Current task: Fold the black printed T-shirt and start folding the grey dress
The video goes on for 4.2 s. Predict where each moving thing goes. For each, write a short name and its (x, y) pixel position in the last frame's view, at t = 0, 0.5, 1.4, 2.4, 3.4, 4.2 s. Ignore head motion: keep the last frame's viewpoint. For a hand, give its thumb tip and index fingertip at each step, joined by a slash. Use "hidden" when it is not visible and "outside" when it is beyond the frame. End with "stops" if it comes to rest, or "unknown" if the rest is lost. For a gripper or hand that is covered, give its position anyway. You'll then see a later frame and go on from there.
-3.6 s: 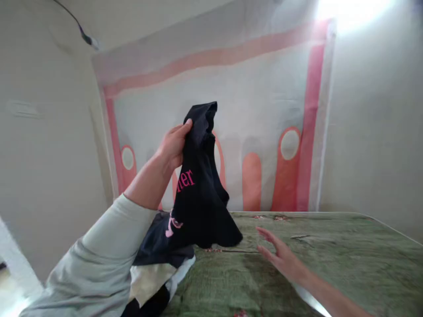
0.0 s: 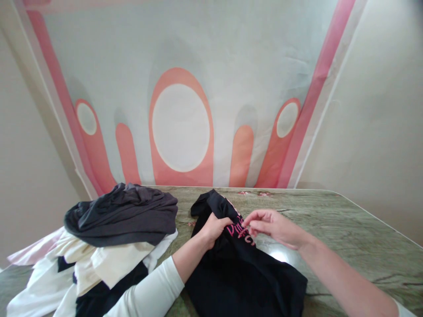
black Pink Panther T-shirt: (237, 264) (217, 244) (247, 241) (230, 244) stops
left hand: (234, 223)/(233, 215) (223, 241)/(232, 224) (205, 187)/(204, 185) (191, 198)/(189, 192) (200, 205)/(196, 200) (200, 206)/(200, 199)
right hand: (251, 225)/(246, 225) (262, 222)/(255, 214) (300, 186)/(296, 174) (256, 226)/(252, 220) (274, 233)/(265, 226) (270, 251)/(264, 245)

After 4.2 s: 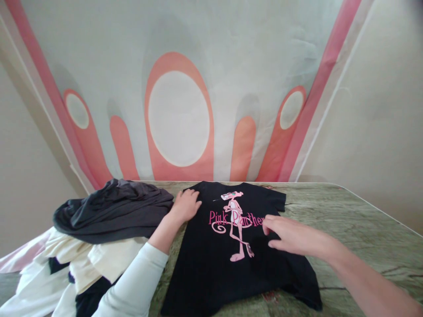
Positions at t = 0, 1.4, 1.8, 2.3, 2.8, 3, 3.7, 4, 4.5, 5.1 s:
left hand: (201, 202)/(200, 194) (226, 276)/(233, 248) (225, 275)/(233, 247) (201, 192)/(202, 186) (199, 186)/(196, 185) (198, 186)/(197, 183) (223, 200)/(219, 189) (223, 200)/(219, 190) (231, 203)/(228, 192) (231, 204)/(226, 191)
right hand: (275, 246)/(269, 240) (245, 208)/(240, 205) (248, 191)/(250, 194) (280, 184)/(279, 176) (261, 189)/(265, 189) (263, 189)/(267, 191) (267, 186)/(270, 186) (272, 184)/(273, 184) (239, 199)/(237, 190) (248, 193)/(251, 186)

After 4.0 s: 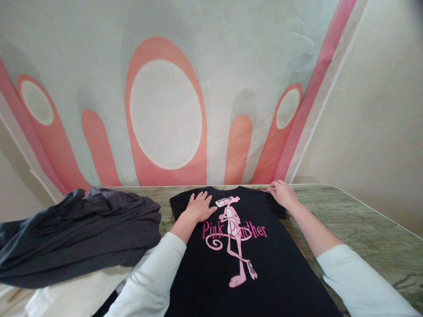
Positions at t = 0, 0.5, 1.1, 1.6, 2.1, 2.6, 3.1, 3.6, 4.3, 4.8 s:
left hand: (219, 207)/(213, 196) (228, 212)/(224, 198) (228, 212)/(222, 197) (223, 200)/(217, 191) (214, 203)/(210, 194) (217, 205)/(211, 194) (217, 204)/(212, 193) (293, 233)/(279, 214) (280, 227)/(276, 214) (272, 222)/(262, 207)
right hand: (270, 188)/(271, 187) (236, 206)/(233, 195) (246, 198)/(247, 190) unknown

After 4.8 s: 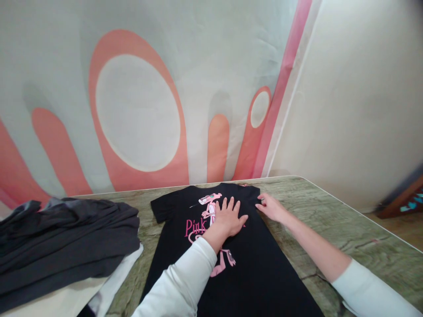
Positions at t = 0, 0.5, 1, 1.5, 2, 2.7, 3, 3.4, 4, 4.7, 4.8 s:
left hand: (248, 215)/(241, 202) (249, 216)/(240, 202) (238, 207)/(224, 197) (238, 209)/(224, 197) (211, 202)/(206, 193) (195, 209)/(190, 199) (165, 206)/(161, 199) (164, 209)/(153, 204) (181, 208)/(184, 201) (203, 225)/(202, 209) unknown
right hand: (257, 204)/(258, 199) (243, 199)/(237, 194) (226, 193)/(221, 188) (225, 192)/(223, 185) (225, 206)/(224, 196) (226, 206)/(224, 197) (227, 207)/(224, 198) (225, 231)/(219, 215) (227, 264)/(216, 237) (254, 221)/(249, 207) (255, 219)/(249, 206)

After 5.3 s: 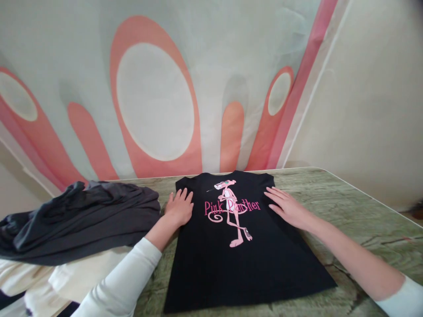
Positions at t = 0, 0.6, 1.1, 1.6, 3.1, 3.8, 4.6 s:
left hand: (194, 205)/(195, 194) (194, 231)/(189, 216) (204, 255)/(208, 230) (210, 261)/(214, 232) (242, 194)/(236, 183) (183, 180)/(179, 178) (184, 179)/(180, 174)
right hand: (269, 207)/(263, 194) (277, 225)/(274, 206) (291, 227)/(291, 214) (300, 246)/(291, 222) (249, 184)/(252, 177) (256, 180)/(257, 177) (267, 179)/(267, 175)

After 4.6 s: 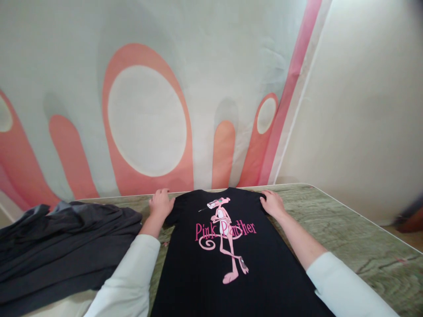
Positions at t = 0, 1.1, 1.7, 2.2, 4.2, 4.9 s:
right hand: (261, 197)/(260, 192) (276, 189)/(277, 182) (260, 193)/(264, 196) (263, 197)/(266, 188) outside (280, 306)/(275, 310)

